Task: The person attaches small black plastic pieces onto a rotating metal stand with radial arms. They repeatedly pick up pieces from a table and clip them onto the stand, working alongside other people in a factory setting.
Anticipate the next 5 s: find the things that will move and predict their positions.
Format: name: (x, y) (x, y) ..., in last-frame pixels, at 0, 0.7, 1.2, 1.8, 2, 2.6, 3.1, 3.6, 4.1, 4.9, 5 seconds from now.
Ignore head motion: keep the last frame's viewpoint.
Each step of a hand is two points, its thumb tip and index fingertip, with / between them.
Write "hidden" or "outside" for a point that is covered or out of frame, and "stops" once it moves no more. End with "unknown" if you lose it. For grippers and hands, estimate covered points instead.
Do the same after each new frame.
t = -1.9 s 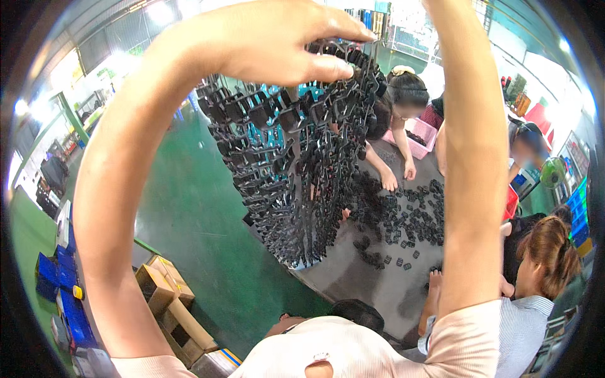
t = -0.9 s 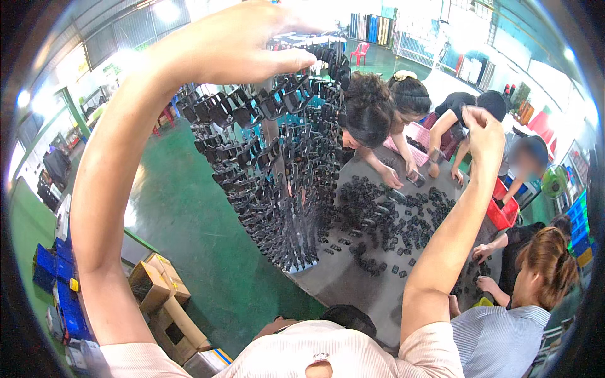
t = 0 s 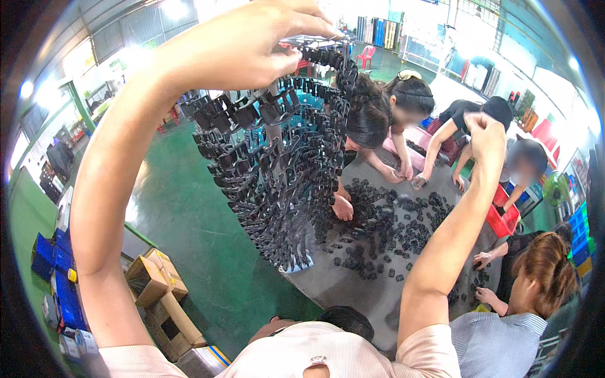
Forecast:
metal rack with radial spoked discs: (277, 156) (277, 158) (284, 155) (274, 160) (273, 157) (290, 164) (277, 161) (271, 160) (282, 137) (291, 166) (294, 168)
left hand: (296, 59)/(333, 33) (290, 48)/(316, 34) (332, 58)/(345, 48) (302, 53)/(317, 34) (316, 61)/(318, 49) (309, 55)/(319, 48) (308, 46)/(309, 37) (305, 53)/(312, 28) (288, 36)/(321, 22) (322, 67)/(328, 52) (319, 60)/(327, 56)
right hand: (465, 117)/(470, 117) (413, 79)/(411, 78) (357, 66)/(370, 58) (461, 113)/(468, 103) (351, 69)/(363, 60) (364, 61)/(370, 65) (418, 86)/(418, 80) (353, 70)/(365, 59) (368, 70)/(367, 62) (359, 56)/(363, 52) (365, 57)/(367, 54)

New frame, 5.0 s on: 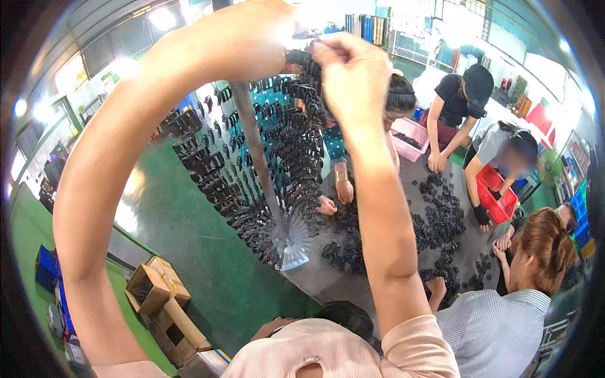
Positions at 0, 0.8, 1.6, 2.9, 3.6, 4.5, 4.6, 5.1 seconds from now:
metal rack with radial spoked discs: (257, 156) (251, 154) (253, 154) (265, 153) (271, 144) (272, 142) (271, 145) (257, 144)
left hand: (268, 54)/(280, 50) (273, 53)/(291, 50) (280, 59)/(283, 54) (278, 55)/(314, 33) (314, 60)/(306, 59) (307, 51)/(307, 48) (292, 47)/(300, 47) (306, 48)/(301, 35)
right hand: (321, 47)/(325, 44) (304, 48)/(313, 43) (309, 55)/(321, 49) (440, 94)/(447, 93) (318, 53)/(330, 53) (322, 54)/(328, 49) (335, 46)/(340, 43) (354, 61)/(359, 53)

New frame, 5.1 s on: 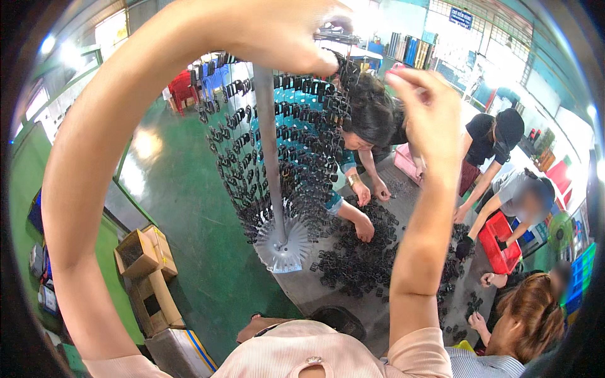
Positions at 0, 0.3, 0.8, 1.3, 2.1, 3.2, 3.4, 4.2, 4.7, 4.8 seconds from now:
metal rack with radial spoked discs: (269, 146) (281, 148) (281, 143) (270, 146) (275, 146) (264, 144) (269, 143) (273, 147) stops
left hand: (344, 54)/(344, 40) (329, 49)/(329, 57) (351, 55)/(354, 41) (312, 42)/(331, 37) (318, 50)/(337, 36) (333, 66)/(316, 49) (317, 55)/(306, 50) (354, 68)/(335, 65) (332, 54)/(328, 54) (319, 49)/(324, 47)
right hand: (394, 81)/(401, 74) (375, 60)/(380, 58) (411, 82)/(418, 76) (451, 100)/(452, 105) (444, 104)/(445, 106) (389, 68)/(401, 61) (344, 50)/(350, 47) (357, 56)/(364, 53) (371, 56)/(375, 53) (409, 71)/(412, 69)

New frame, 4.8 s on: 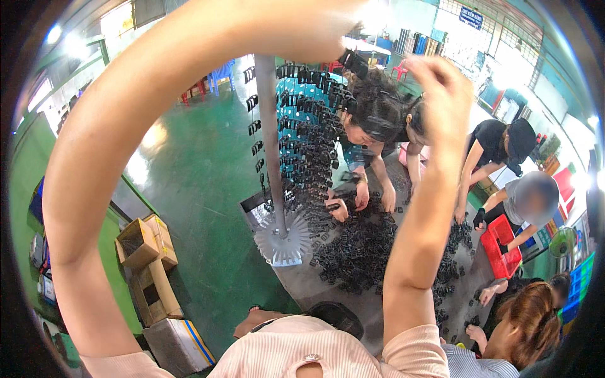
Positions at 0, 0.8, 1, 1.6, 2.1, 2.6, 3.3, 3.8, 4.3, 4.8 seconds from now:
metal rack with radial spoked discs: (270, 137) (275, 136) (266, 138) (255, 140) (259, 134) (266, 140) (265, 136) (260, 133) (271, 131) (249, 133)
left hand: (319, 36)/(325, 35) (326, 37)/(324, 38) (302, 30)/(329, 26) (302, 29)/(315, 30) (310, 34)/(307, 34) (321, 45)/(337, 21) (293, 35)/(322, 22) (317, 50)/(304, 45) (319, 31)/(324, 30) (317, 37)/(310, 19)
right hand: (413, 63)/(416, 61) (389, 49)/(395, 48) (460, 121)/(468, 118) (405, 61)/(406, 58) (342, 46)/(357, 42) (453, 106)/(462, 104) (460, 105)/(466, 107) (346, 45)/(347, 39) (396, 55)/(390, 55) (409, 78)/(417, 68)

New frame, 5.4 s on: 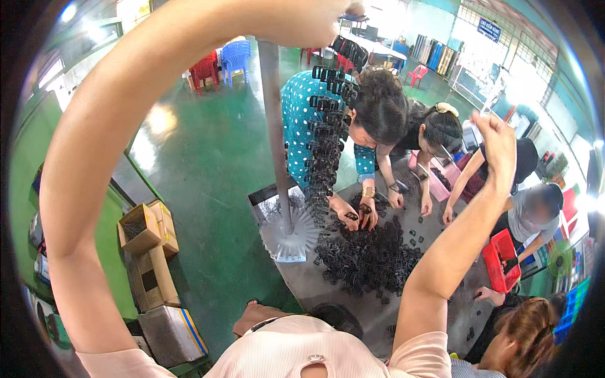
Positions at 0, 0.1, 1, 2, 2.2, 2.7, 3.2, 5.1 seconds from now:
metal rack with radial spoked discs: (275, 132) (287, 133) (295, 136) (293, 133) (294, 136) (291, 134) (296, 136) (182, 124)
left hand: (319, 32)/(337, 21) (334, 35)/(357, 20) (348, 50)/(375, 25) (378, 60)/(349, 45) (358, 45)/(347, 42) (345, 54)/(356, 30) (347, 41)/(367, 39) unknown
right hand: (473, 115)/(473, 121) (483, 143)/(491, 144) (483, 123)/(491, 116) (391, 61)/(401, 53) (393, 54)/(395, 50) (442, 104)/(449, 94) (434, 77)/(437, 78) (162, 66)/(169, 73)

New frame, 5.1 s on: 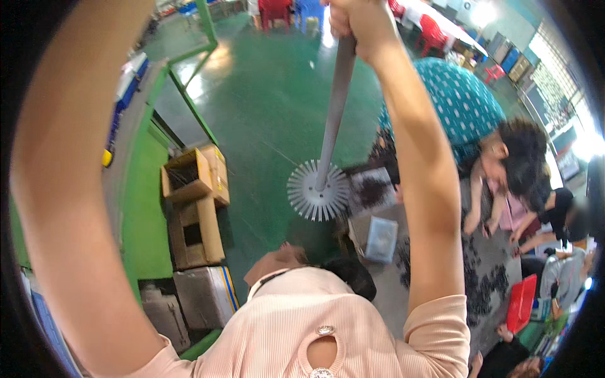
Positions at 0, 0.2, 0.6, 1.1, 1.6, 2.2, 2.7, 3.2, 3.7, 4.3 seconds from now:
metal rack with radial spoked discs: (338, 94) (283, 49) (266, 31) (232, 18) (212, 20) (200, 89) (200, 89) hidden hidden hidden
right hand: outside/(326, 5) (271, 7)/(280, 17) (250, 29)/(254, 35) (233, 36)/(240, 28) (213, 42)/(217, 34) (257, 73)/(262, 57) (327, 221)/(333, 220) (337, 368)/(342, 371) unknown

